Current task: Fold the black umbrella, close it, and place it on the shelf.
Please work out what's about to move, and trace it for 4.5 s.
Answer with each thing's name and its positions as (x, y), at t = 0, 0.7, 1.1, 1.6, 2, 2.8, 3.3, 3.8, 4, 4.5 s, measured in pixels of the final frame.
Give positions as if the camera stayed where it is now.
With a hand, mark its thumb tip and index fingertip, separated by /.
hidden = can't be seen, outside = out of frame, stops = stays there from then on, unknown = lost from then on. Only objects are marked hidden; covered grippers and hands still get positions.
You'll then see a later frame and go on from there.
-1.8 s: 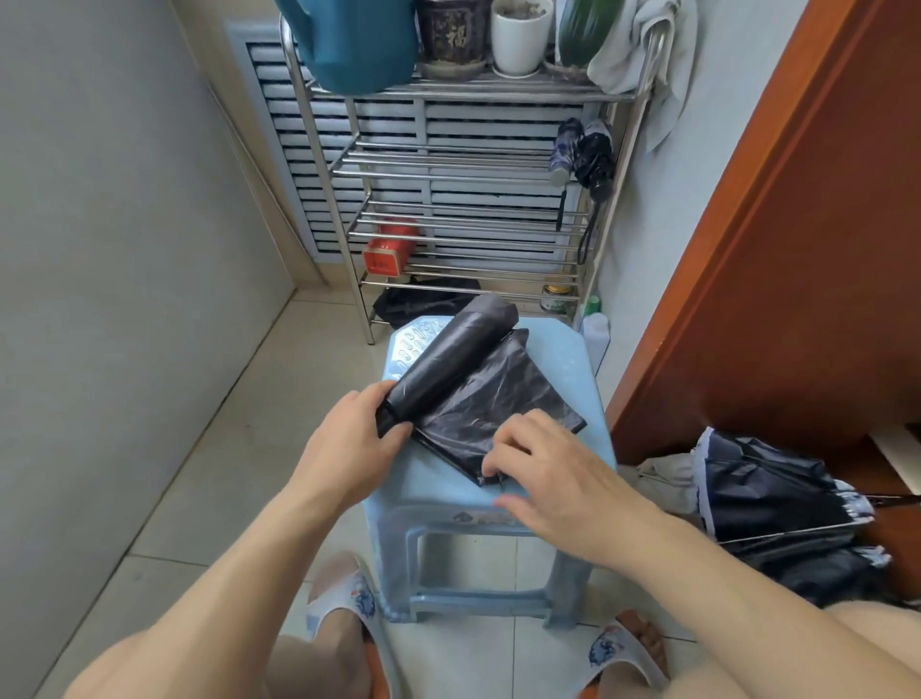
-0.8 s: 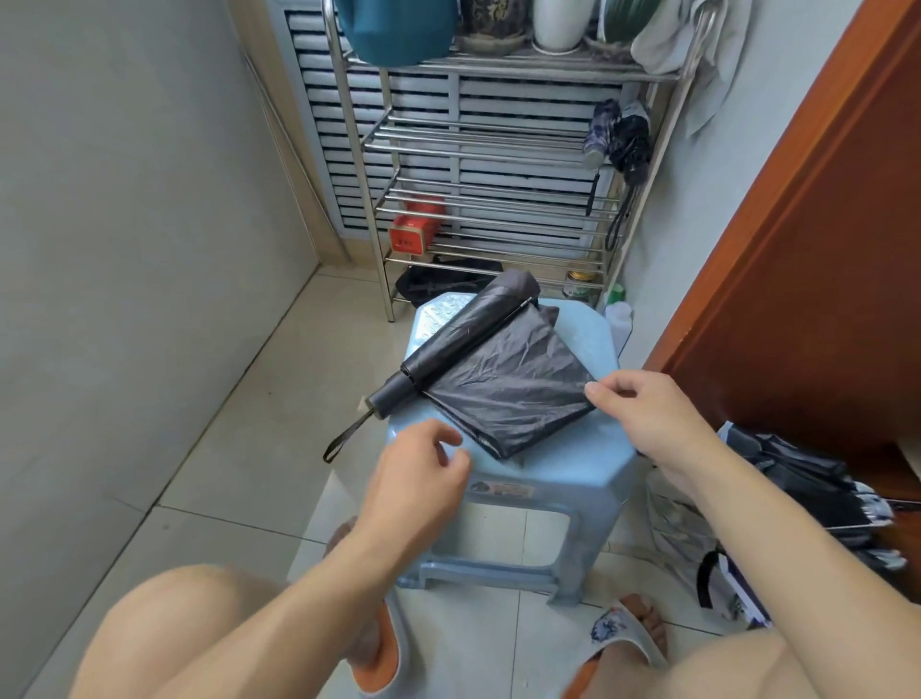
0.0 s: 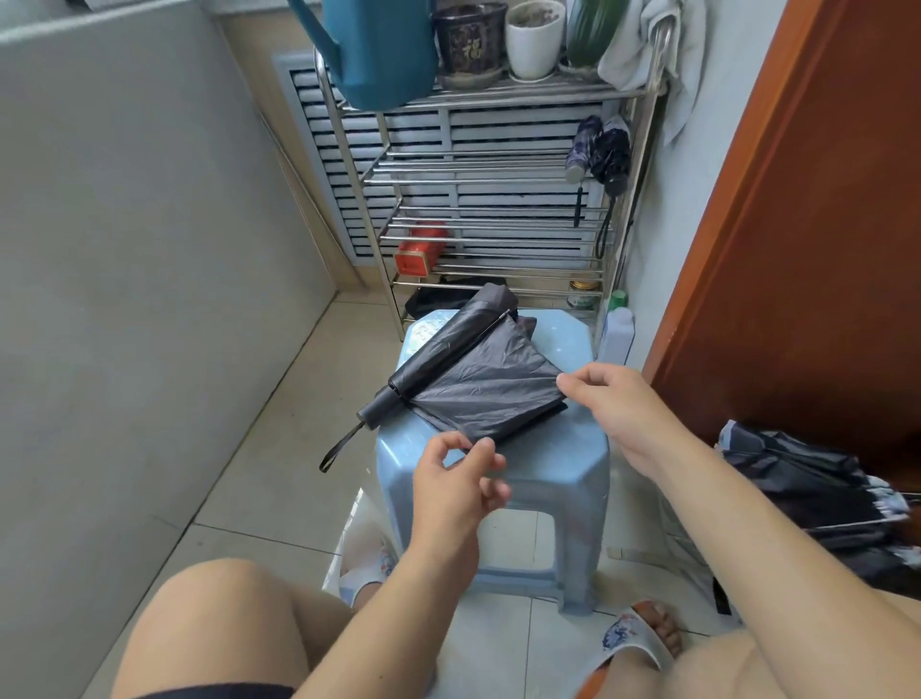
black folding umbrella: (453, 360) (460, 358) (457, 355) (465, 369) (471, 392) (474, 411) (474, 415) (481, 407) (477, 392) (487, 402)
left hand: (491, 444)/(477, 446) (388, 421)/(393, 420) (358, 419)/(360, 421) (388, 415)/(369, 403) (374, 408)/(386, 387) (405, 439)/(414, 395) (400, 437)/(425, 392) (392, 427)/(420, 394) (388, 423)/(398, 395) (419, 423)/(430, 392)
right hand: (556, 375)/(559, 393) (574, 409)/(578, 395) (563, 380)/(563, 371) (578, 369)/(573, 361) (541, 371)/(538, 349) (535, 385)/(518, 382) (499, 401)/(518, 386) (501, 393)/(507, 390) (508, 390)/(510, 380) (515, 381)/(519, 384)

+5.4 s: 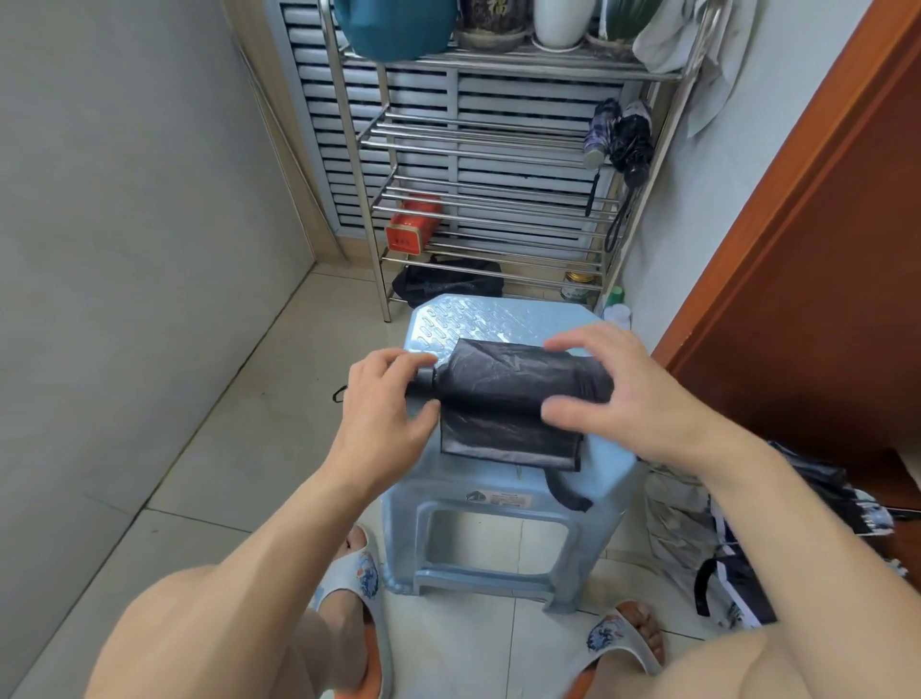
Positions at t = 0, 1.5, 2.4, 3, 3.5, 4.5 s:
left hand: (427, 403)/(433, 360) (459, 423)/(470, 418) (465, 414)/(467, 396) (475, 413)/(472, 379) (443, 401)/(451, 376) (472, 412)/(483, 360)
right hand: (542, 397)/(541, 349) (541, 453)/(552, 431) (556, 418)/(568, 424) (557, 411)/(567, 415) (558, 408)/(567, 413) (558, 403)/(565, 408)

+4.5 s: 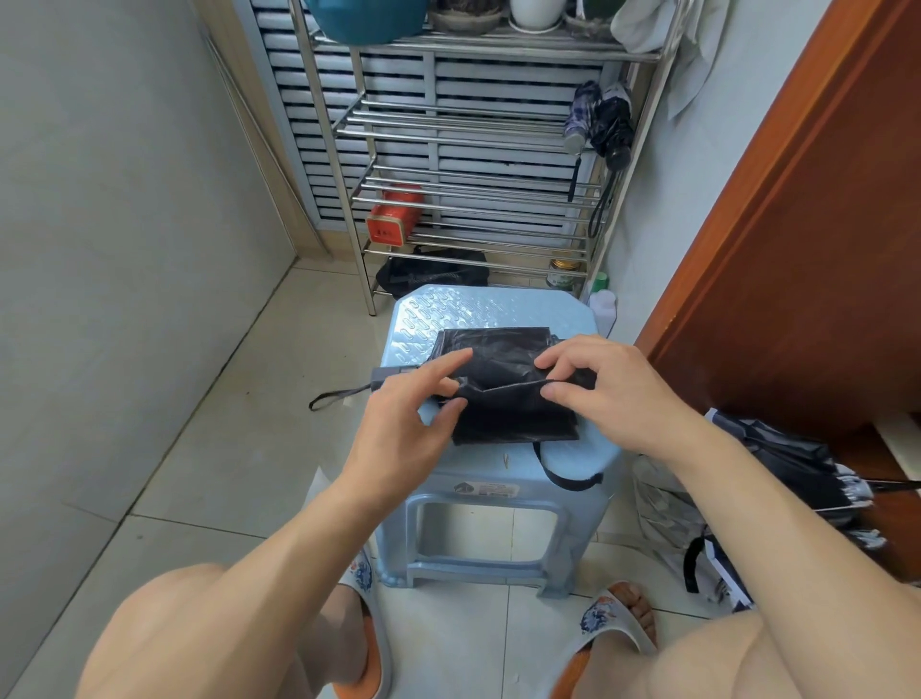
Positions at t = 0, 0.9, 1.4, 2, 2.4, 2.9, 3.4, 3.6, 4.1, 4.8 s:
left hand: (457, 403)/(466, 350) (466, 387)/(462, 390) (460, 401)/(447, 375) (461, 400)/(463, 361) (467, 405)/(467, 368) (482, 411)/(486, 352) (464, 389)/(468, 374) (467, 385)/(466, 369) (460, 390)/(460, 392) (392, 418)/(400, 376)
right hand: (544, 390)/(551, 395) (556, 381)/(561, 386) (555, 378)/(561, 383) (554, 378)/(560, 383) (555, 377)/(561, 382) (552, 380)/(558, 385) (553, 378)/(561, 383) (554, 379)/(561, 384) (556, 376)/(560, 374) (554, 478)/(588, 457)

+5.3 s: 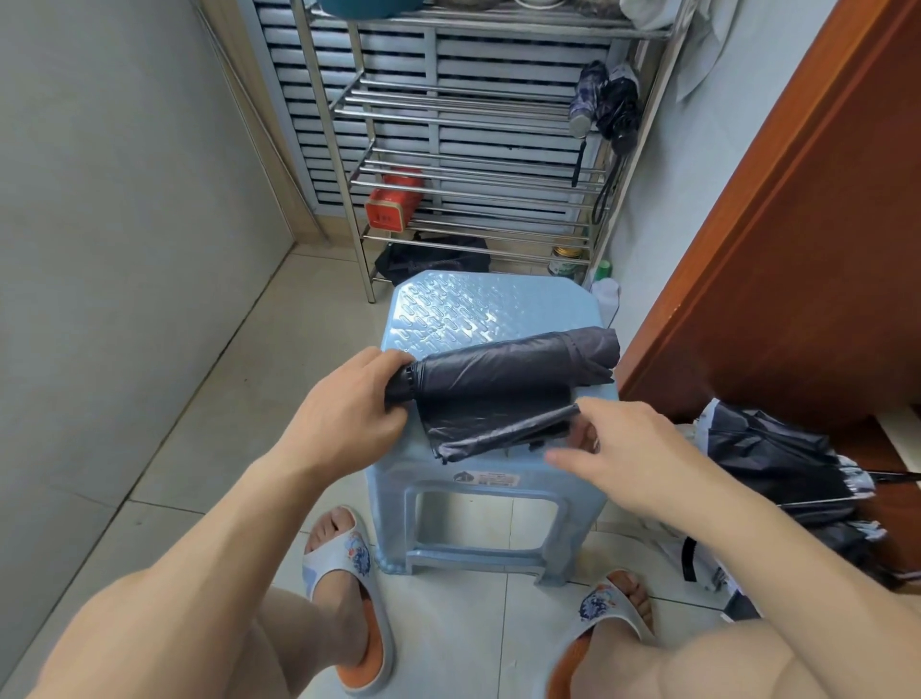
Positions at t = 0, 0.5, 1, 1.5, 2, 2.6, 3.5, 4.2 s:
black folding umbrella: (498, 376) (501, 368) (487, 363) (487, 359) (488, 358) (489, 357) (490, 349) (498, 349)
left hand: (395, 407)/(415, 375) (408, 376)/(411, 344) (414, 386)/(419, 366) (448, 372)/(434, 335) (454, 374)/(448, 296) (453, 361)/(449, 319) (447, 366)/(444, 357) (435, 436)/(443, 434)
right hand: (543, 449)/(577, 448) (544, 434)/(541, 373) (539, 330)/(537, 334) (534, 320)/(529, 322) (538, 321)/(534, 323) (547, 332)/(539, 325) (542, 362)/(536, 344) (556, 467)/(562, 468)

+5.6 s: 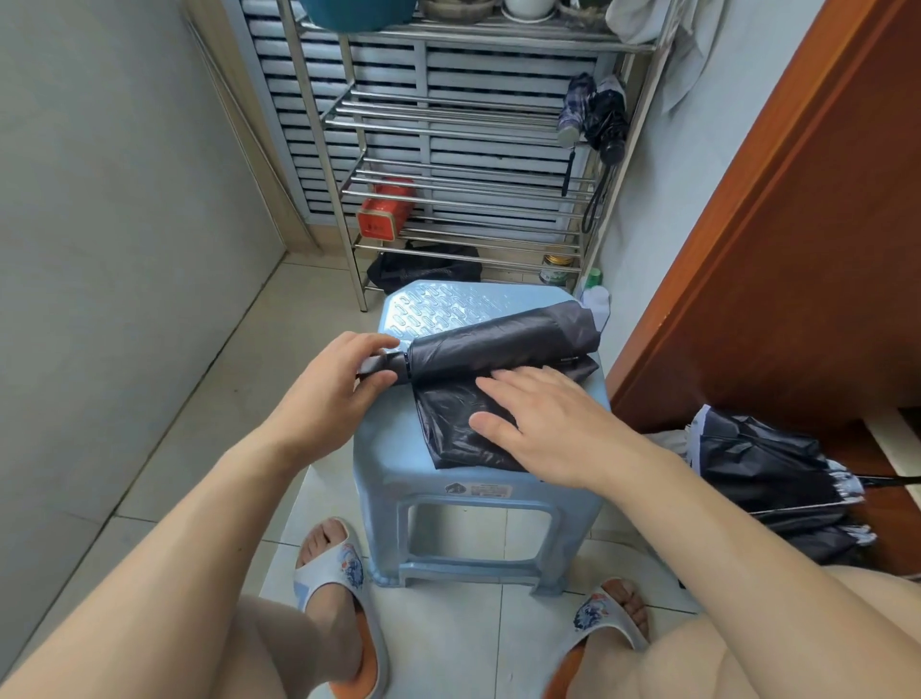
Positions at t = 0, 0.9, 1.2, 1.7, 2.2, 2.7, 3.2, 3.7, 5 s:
black folding umbrella: (486, 356) (483, 348) (481, 348) (481, 352) (496, 400) (495, 404) (502, 401) (503, 382) (482, 390)
left hand: (386, 371)/(395, 345) (398, 392)/(404, 365) (404, 374)/(405, 353) (388, 377)/(405, 339) (408, 423)/(436, 388) (415, 413)/(403, 390) (436, 419)/(432, 394) (411, 388)/(414, 383) (414, 396)/(415, 383)
right hand: (474, 412)/(479, 374) (548, 423)/(540, 384) (564, 405)/(556, 403) (571, 391)/(550, 394) (540, 351)/(519, 350) (530, 387)/(529, 390) (554, 398)/(543, 390) (561, 374)/(570, 369) (536, 395)/(540, 385)

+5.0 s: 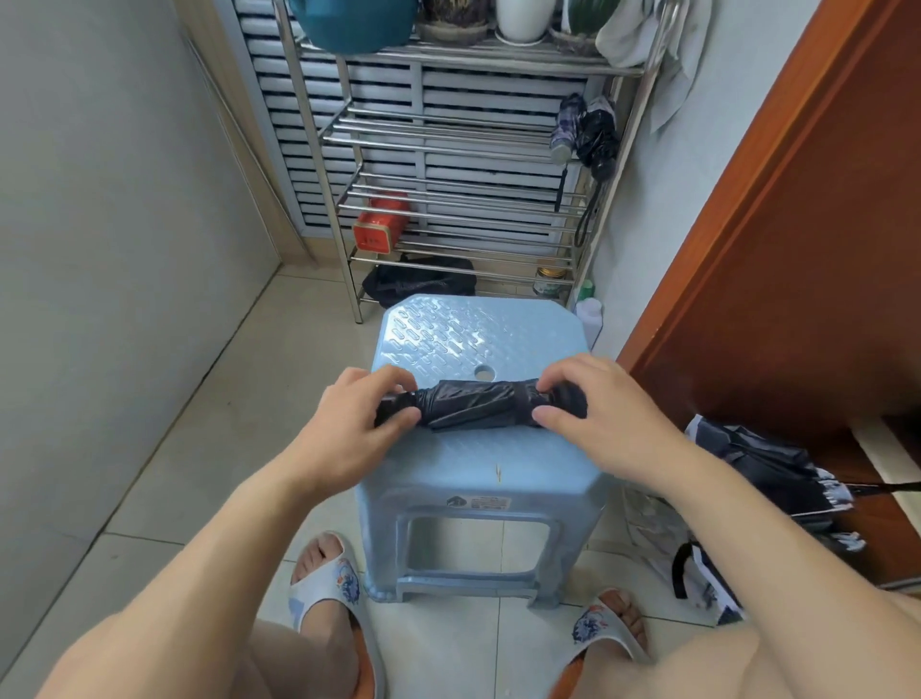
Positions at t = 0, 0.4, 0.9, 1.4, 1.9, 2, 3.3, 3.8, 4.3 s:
left hand: (415, 409)/(416, 397) (442, 394)/(440, 402) (432, 378)/(434, 382) (450, 415)/(437, 411) (456, 402)/(438, 406) (448, 393)/(436, 406) (430, 379)/(426, 385) (452, 413)/(451, 375) (448, 407)/(442, 404)
right hand: (535, 408)/(538, 398) (538, 381)/(546, 389) (549, 359)/(545, 364) (531, 389)/(539, 384) (534, 380)/(544, 391) (542, 376)/(548, 393) (547, 378)/(553, 394) (535, 393)/(544, 388) (532, 407)/(548, 401)

